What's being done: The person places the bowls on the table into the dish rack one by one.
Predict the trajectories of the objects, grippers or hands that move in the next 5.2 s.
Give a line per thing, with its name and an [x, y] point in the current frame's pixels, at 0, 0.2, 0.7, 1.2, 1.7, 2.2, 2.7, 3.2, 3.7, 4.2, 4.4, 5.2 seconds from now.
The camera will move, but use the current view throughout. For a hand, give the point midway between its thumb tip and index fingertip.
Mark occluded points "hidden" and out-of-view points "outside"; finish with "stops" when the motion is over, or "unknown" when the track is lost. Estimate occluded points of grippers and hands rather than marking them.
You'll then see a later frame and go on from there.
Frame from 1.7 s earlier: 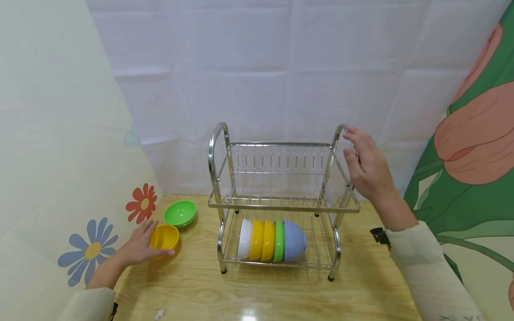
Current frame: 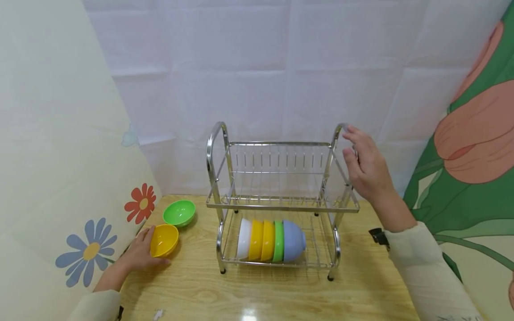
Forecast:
yellow plastic bowl: [163, 241] [163, 241] [163, 241] [162, 240] [161, 235] [165, 232] [172, 231] [179, 233] [189, 235] [201, 237] [206, 237] [225, 238]
left hand: [160, 246] [160, 246] [159, 246] [157, 245] [157, 239] [163, 235] [170, 234] [179, 236] [190, 237] [201, 239] [207, 239] [227, 240]

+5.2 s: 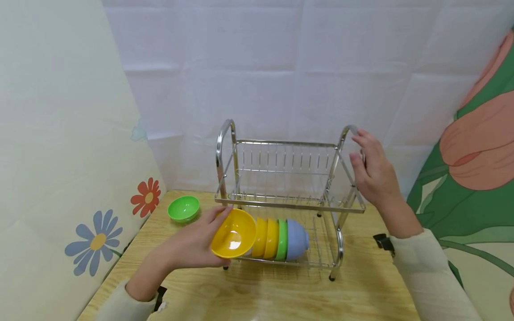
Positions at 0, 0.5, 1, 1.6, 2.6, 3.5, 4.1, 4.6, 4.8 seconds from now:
yellow plastic bowl: [234, 234] [245, 234] [254, 234] [263, 237] [273, 238] [279, 239] [282, 238] [286, 237] [290, 236]
left hand: [233, 236] [244, 236] [253, 237] [263, 239] [273, 241] [279, 242] [282, 242] [278, 240] [272, 239]
right hand: [357, 144] [358, 143] [349, 162] [316, 223] [293, 225] [290, 223] [293, 221] [298, 219] [302, 218]

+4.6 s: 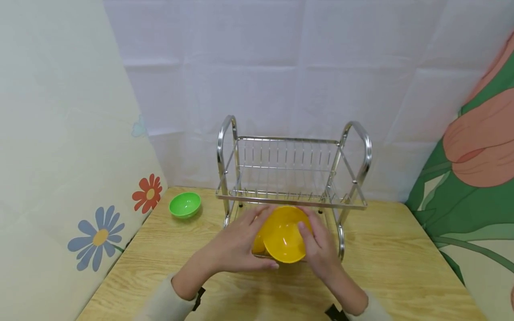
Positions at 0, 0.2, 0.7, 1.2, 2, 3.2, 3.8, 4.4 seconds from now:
yellow plastic bowl: [287, 235] [291, 234] [300, 232] [304, 232] [309, 232] hidden [313, 247] hidden
left hand: [279, 237] [273, 236] [261, 237] [254, 224] [241, 165] [237, 134] [240, 131] unknown
right hand: [299, 216] [303, 215] [310, 214] [312, 212] [315, 216] [315, 221] [310, 219] unknown

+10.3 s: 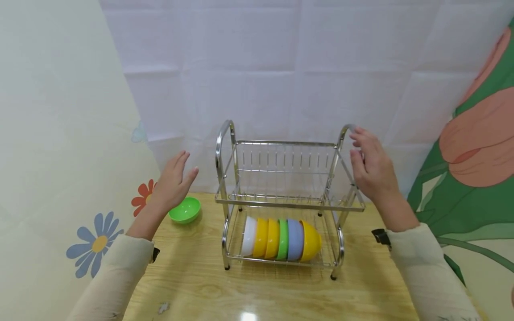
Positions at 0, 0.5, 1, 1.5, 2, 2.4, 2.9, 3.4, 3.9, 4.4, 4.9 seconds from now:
left hand: [193, 160] [190, 174] [185, 187] [186, 199] [184, 207] [184, 213] [184, 213] [184, 213] [181, 214] stops

